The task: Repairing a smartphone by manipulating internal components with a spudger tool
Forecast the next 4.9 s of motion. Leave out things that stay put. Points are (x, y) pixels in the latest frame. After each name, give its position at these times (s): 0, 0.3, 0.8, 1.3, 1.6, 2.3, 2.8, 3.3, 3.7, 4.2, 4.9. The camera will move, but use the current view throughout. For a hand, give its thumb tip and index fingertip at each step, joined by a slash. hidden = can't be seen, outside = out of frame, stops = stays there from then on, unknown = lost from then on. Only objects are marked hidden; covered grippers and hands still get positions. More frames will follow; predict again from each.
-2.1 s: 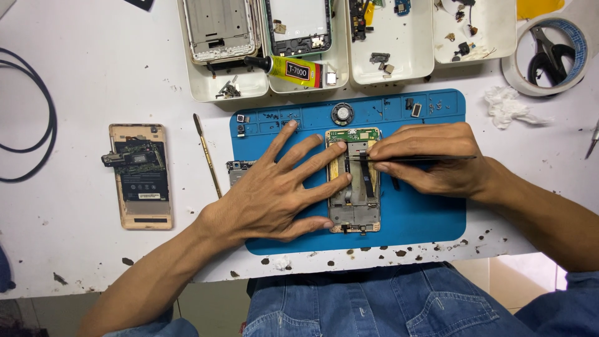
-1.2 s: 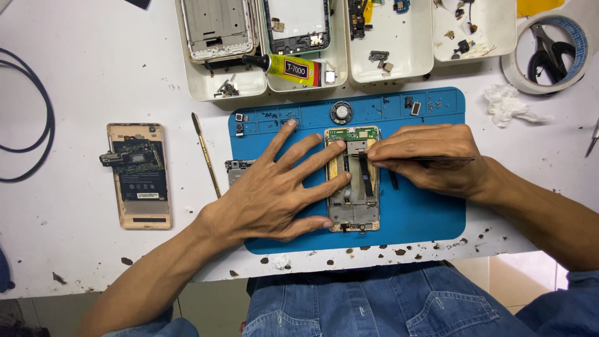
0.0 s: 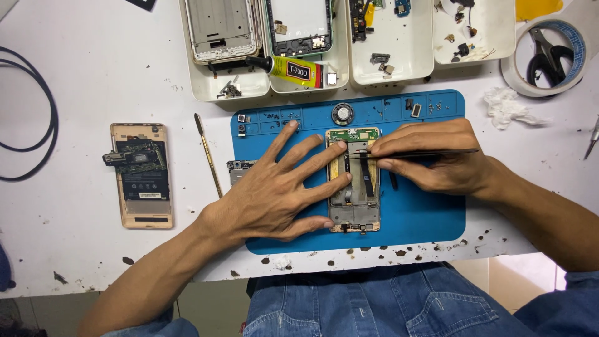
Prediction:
black ESD tweezers: (418, 154) (417, 155) (417, 155) (418, 153) (418, 151) (418, 151) (417, 160) (419, 148) (429, 127) (430, 123) (426, 139)
left hand: (336, 229)/(351, 177) (335, 230)/(351, 178) (335, 230)/(351, 178) (336, 229)/(349, 178) (336, 231)/(350, 179) (336, 229)/(350, 178) (337, 230)/(349, 179) (336, 231)/(350, 179) (336, 233)/(349, 177) (335, 220)/(347, 178) (364, 183)/(353, 164)
right hand: (379, 166)/(375, 154) (375, 167)/(373, 155) (377, 165)/(374, 155) (376, 163)/(374, 154) (376, 163)/(375, 151) (377, 164)/(373, 154) (374, 167)/(371, 158) (377, 163)/(376, 151) (390, 142)/(385, 131) (394, 140)/(390, 127) (391, 156)/(389, 146)

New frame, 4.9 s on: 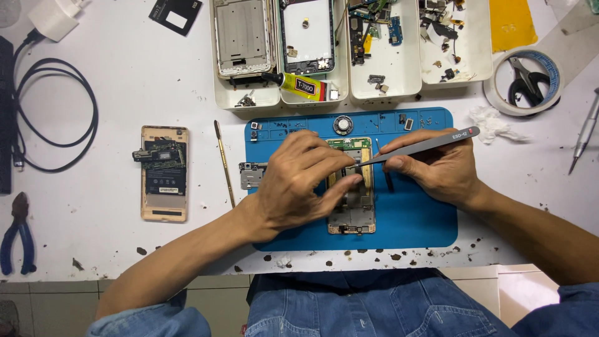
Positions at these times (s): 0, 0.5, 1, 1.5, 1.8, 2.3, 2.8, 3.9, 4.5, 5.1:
black ESD tweezers: (417, 147) (414, 150) (437, 123) (436, 122) (435, 122) (415, 144) (404, 151) stops
left hand: (361, 181)/(351, 164) (347, 164)/(342, 165) (284, 135)/(266, 133) (266, 120)/(250, 117) (242, 113)/(255, 113) (332, 191)/(337, 162) (333, 216)/(346, 179) (332, 219)/(345, 179) stops
right hand: (386, 161)/(385, 153) (385, 160)/(379, 151) (410, 132)/(401, 127) (408, 132)/(401, 126) (408, 131)/(401, 126) (380, 153)/(376, 143) (375, 165)/(369, 152) stops

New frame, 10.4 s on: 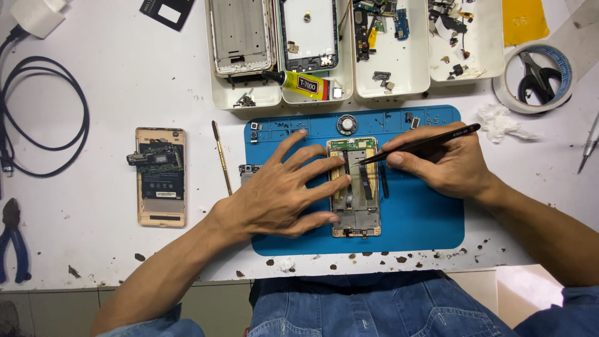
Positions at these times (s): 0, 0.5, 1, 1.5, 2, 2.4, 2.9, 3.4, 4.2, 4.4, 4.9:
black ESD tweezers: (418, 144) (405, 161) (425, 144) (407, 159) (428, 136) (429, 138) (429, 139) (429, 138) (441, 140) (442, 174) (448, 165)
black flex ribbon cable: (347, 173) (347, 173) (347, 173) (347, 173) (347, 173) (349, 179) (350, 179) (352, 184) (349, 190) (353, 183) (361, 164)
left hand: (338, 221)/(349, 180) (349, 189)/(338, 184) (315, 159)/(304, 161) (313, 158)/(320, 160) (292, 143)/(315, 131) (340, 152)/(341, 147) (342, 157)/(338, 159) (332, 172)/(330, 174) (334, 178)/(345, 181) (370, 184)/(379, 188) (339, 161)/(320, 137)
right hand: (388, 157)/(385, 148) (379, 178)/(371, 165) (392, 155)/(389, 144) (377, 170)/(372, 156) (396, 148)/(392, 140) (392, 144)/(390, 138) (391, 145)/(389, 139) (391, 145)/(390, 141) (413, 135)/(392, 134) (379, 187)/(384, 157) (389, 178)/(400, 168)

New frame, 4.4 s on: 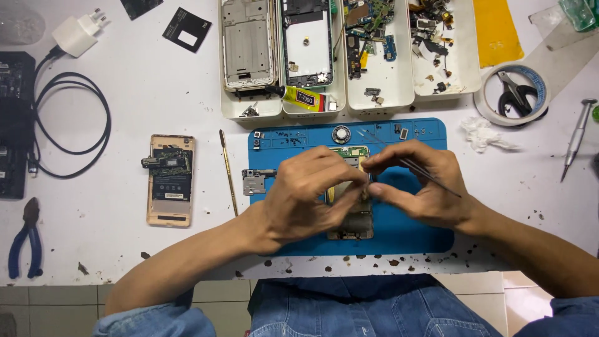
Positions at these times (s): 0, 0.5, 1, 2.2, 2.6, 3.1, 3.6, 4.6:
black ESD tweezers: (427, 175) (432, 168) (419, 137) (426, 133) (427, 115) (411, 121) (412, 118) (379, 158)
black flex ribbon cable: (345, 183) (353, 166) (201, 192) (173, 197) stops
left hand: (360, 183)/(367, 185) (330, 159)/(312, 134) (166, 176)/(178, 167) (284, 193)/(284, 180) (349, 251)/(352, 210) (344, 239)/(346, 210) (349, 245)/(337, 208) (347, 239)/(349, 210)
right hand: (370, 188)/(374, 161) (380, 181)/(389, 171) (427, 131)/(386, 129) (396, 144)/(386, 136) (397, 127)/(402, 114) (386, 134)/(390, 123) (386, 134)/(390, 123) (352, 168)/(347, 155)

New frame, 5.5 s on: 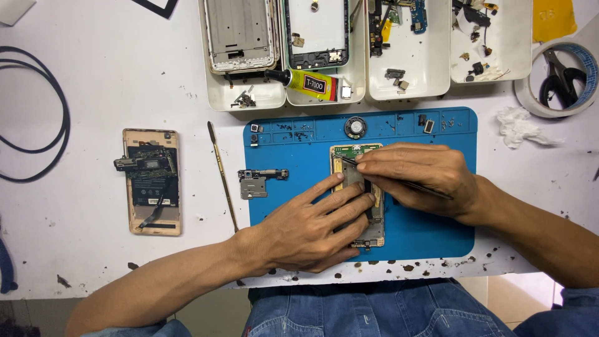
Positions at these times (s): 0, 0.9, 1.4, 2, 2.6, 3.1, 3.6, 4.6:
black ESD tweezers: (398, 179) (391, 193) (394, 180) (392, 183) (393, 180) (457, 124) stops
left hand: (361, 254)/(364, 219) (360, 252)/(367, 220) (361, 254)/(366, 221) (360, 253)/(366, 221) (360, 251)/(365, 222) (362, 253)/(361, 225) (363, 254)/(365, 227) (332, 178)/(334, 154)
right hand: (367, 180)/(360, 169) (373, 192)/(356, 176) (362, 177)/(358, 166) (377, 178)/(357, 167) (383, 180)/(358, 166) (426, 126)/(414, 124) stops

